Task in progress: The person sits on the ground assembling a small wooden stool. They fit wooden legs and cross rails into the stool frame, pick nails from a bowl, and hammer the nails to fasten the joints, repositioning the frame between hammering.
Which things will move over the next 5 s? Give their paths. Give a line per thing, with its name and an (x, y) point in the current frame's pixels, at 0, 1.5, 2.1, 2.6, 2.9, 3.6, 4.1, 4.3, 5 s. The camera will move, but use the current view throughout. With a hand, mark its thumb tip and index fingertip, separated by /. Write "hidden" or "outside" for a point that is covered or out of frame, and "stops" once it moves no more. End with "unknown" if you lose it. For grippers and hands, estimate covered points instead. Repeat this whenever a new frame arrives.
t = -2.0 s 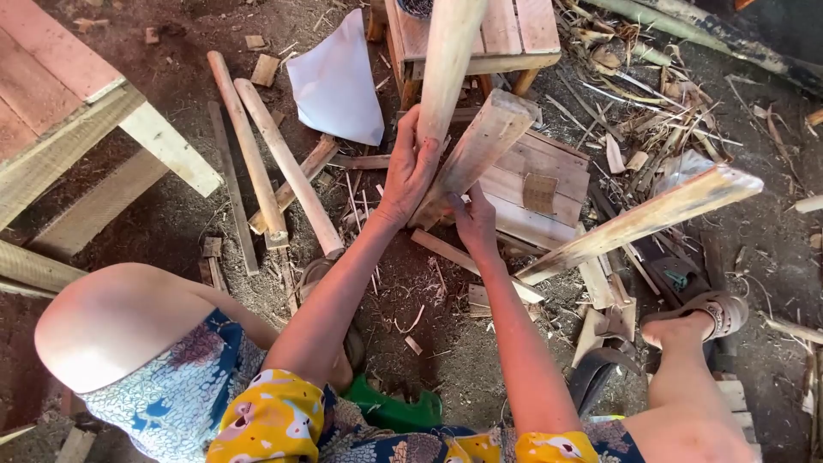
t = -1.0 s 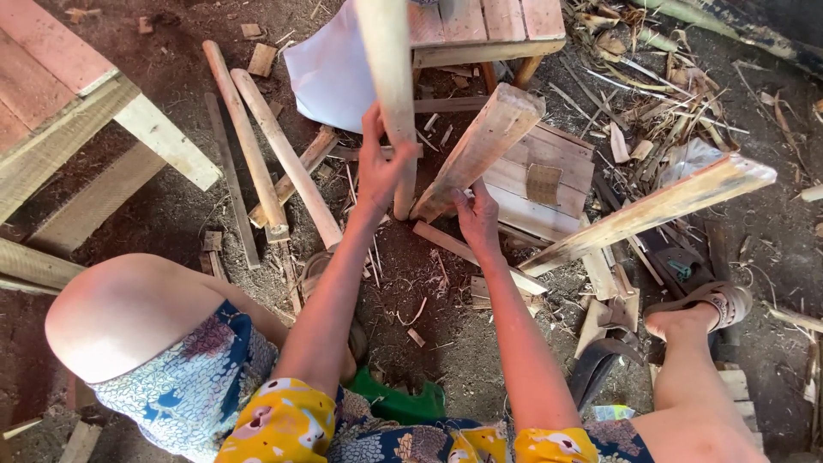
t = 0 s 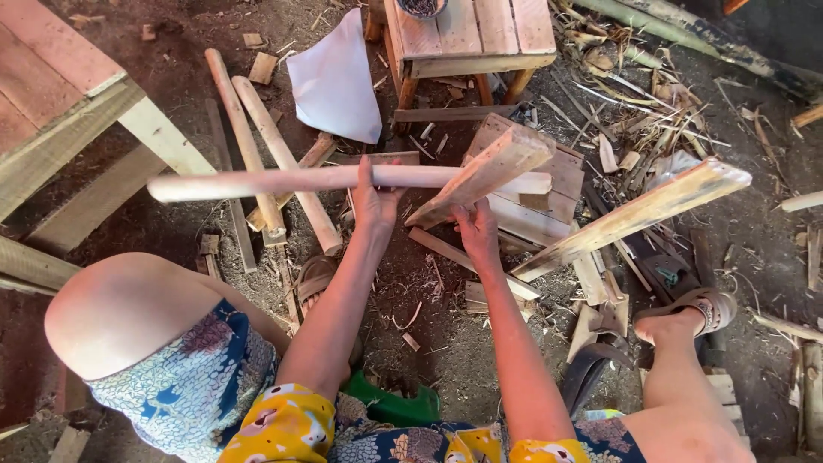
long round wooden pole: (360, 177) (395, 76) (465, 86) (457, 79) (459, 76) (463, 58) (465, 62) (469, 62) (475, 70)
pinkish flat wooden leg: (478, 177) (472, 157) (471, 155) (468, 150) (466, 143) (465, 142) (466, 141) (469, 142) (475, 145)
left hand: (365, 155)/(367, 163) (421, 92)/(416, 48) (439, 141)/(447, 112) (431, 131)/(445, 112) (431, 71)/(456, 53) (486, 111)/(486, 36) (486, 106)/(485, 38) (491, 107)/(489, 38) (495, 111)/(502, 43)
right hand: (455, 205)/(468, 184) (452, 196)/(453, 177) (454, 198)/(464, 175) (452, 195)/(460, 175) (447, 190)/(456, 173) (441, 190)/(450, 170) (441, 190)/(450, 169) (445, 190)/(449, 174) (464, 204)/(486, 178)

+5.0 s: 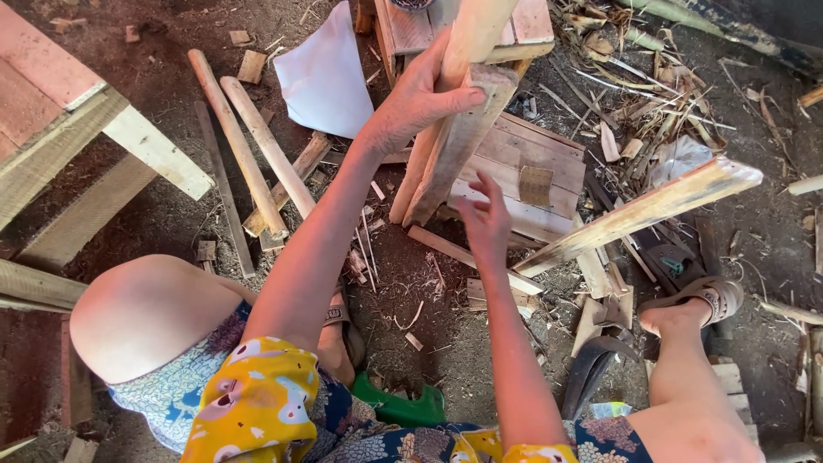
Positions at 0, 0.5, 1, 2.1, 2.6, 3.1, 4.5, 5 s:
long round wooden pole: (459, 62) (457, 70) (455, 73) (459, 67) (459, 59) (455, 57) (416, 78) (170, 181)
left hand: (481, 103)/(485, 31) (485, 111)/(479, 26) (484, 107)/(475, 22) (483, 96)/(480, 32) (469, 77)/(476, 24) (471, 79)/(475, 28) (417, 107)/(414, 75) (156, 173)/(162, 168)
right hand: (455, 199)/(477, 171) (432, 187)/(457, 163) (439, 188)/(458, 164) (438, 186)/(457, 168) (437, 186)/(458, 168) (434, 186)/(456, 168) (439, 181)/(458, 160) (438, 180)/(457, 175)

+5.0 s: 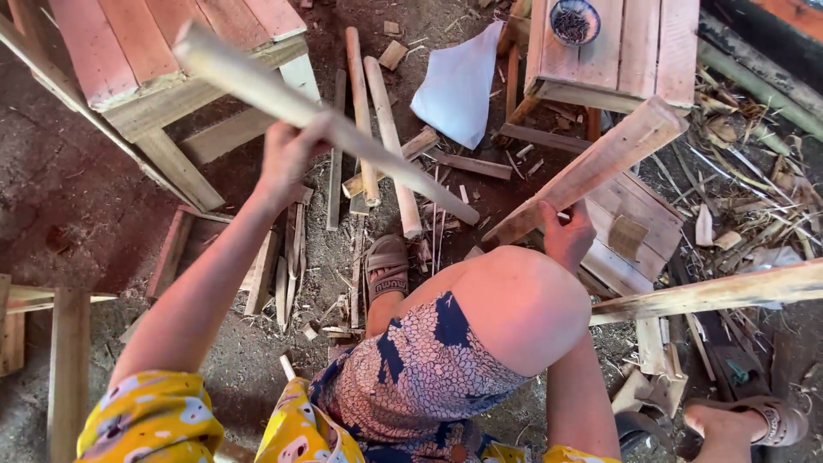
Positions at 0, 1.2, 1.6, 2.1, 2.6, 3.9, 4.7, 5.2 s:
long round wooden pole: (328, 126) (320, 195) (354, 173) stops
pinkish flat wooden leg: (585, 171) (577, 172) (574, 174) (577, 173) (570, 166) (565, 164) (552, 167) (553, 164)
short wooden cross rail: (528, 293) (528, 293) (528, 293) (528, 293) (525, 297) (568, 277) (576, 274) (573, 272)
left hand: (331, 115)/(330, 113) (254, 232)/(275, 240) (421, 39)/(426, 28) (574, 195)/(575, 184) (547, 205)/(549, 191) (529, 214)/(532, 203) (515, 222)/(522, 210) (509, 229)/(517, 214)
right hand: (540, 201)/(558, 202) (533, 203)/(553, 199) (530, 204)/(553, 195) (533, 206)/(551, 201) (512, 308)/(528, 292) (556, 282)/(568, 278) (560, 277)/(574, 274) (560, 276)/(573, 273)

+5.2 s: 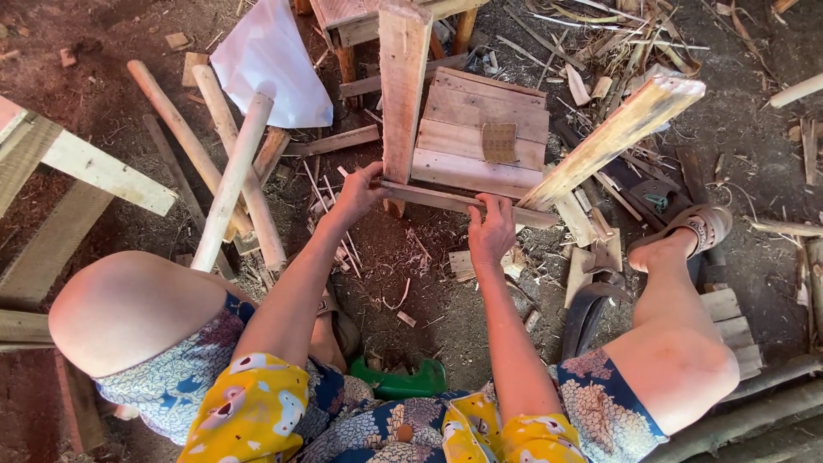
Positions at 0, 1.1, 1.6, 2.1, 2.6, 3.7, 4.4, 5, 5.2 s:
right hand: (469, 208)/(478, 200) (468, 206)/(476, 199) (505, 214)/(562, 222) (502, 212)/(542, 214) stops

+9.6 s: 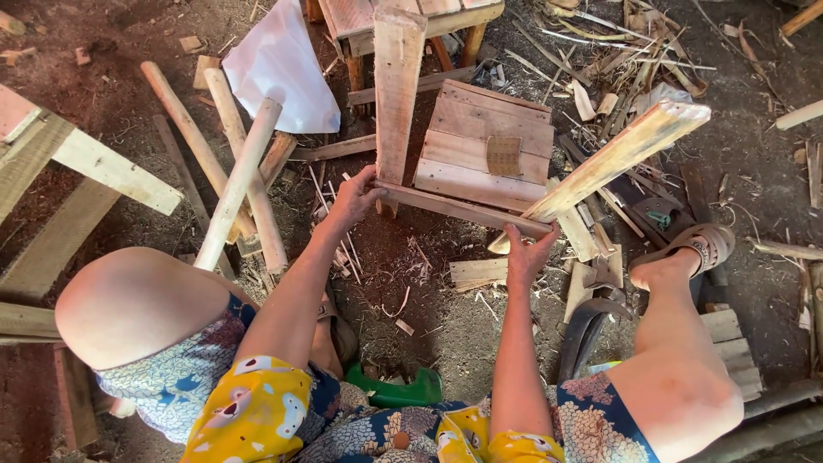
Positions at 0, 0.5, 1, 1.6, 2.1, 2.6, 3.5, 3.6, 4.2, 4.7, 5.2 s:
pinkish flat wooden leg: (393, 113) (394, 113) (393, 112) (395, 110) (393, 110) (393, 110) (397, 124) (399, 134) (399, 181) (392, 190) (388, 202)
yellowish flat wooden leg: (602, 166) (603, 168) (599, 166) (602, 166) (597, 164) (599, 164) (590, 158) (577, 166) (556, 227) (544, 228) (528, 239)
short wooden cross rail: (463, 210) (462, 210) (461, 209) (462, 209) (461, 210) (462, 210) (460, 218) (460, 226) (456, 262) (451, 267) (446, 271)
left hand: (387, 194)/(388, 170) (386, 195)/(388, 169) (387, 194)/(389, 171) (386, 193)/(389, 169) (386, 193)/(388, 169) (386, 193)/(388, 167) (382, 197)/(385, 176) (381, 207)/(385, 188) (382, 242)/(387, 230) (378, 248)/(379, 236) (373, 254)/(373, 240)
right hand: (505, 222)/(548, 219) (505, 222)/(548, 218) (508, 223)/(549, 221) (505, 223)/(548, 219) (504, 223)/(547, 219) (505, 224)/(547, 220) (503, 228)/(546, 224) (502, 235)/(542, 231) (500, 265)/(528, 265) (492, 272)/(520, 271) (484, 273)/(517, 273)

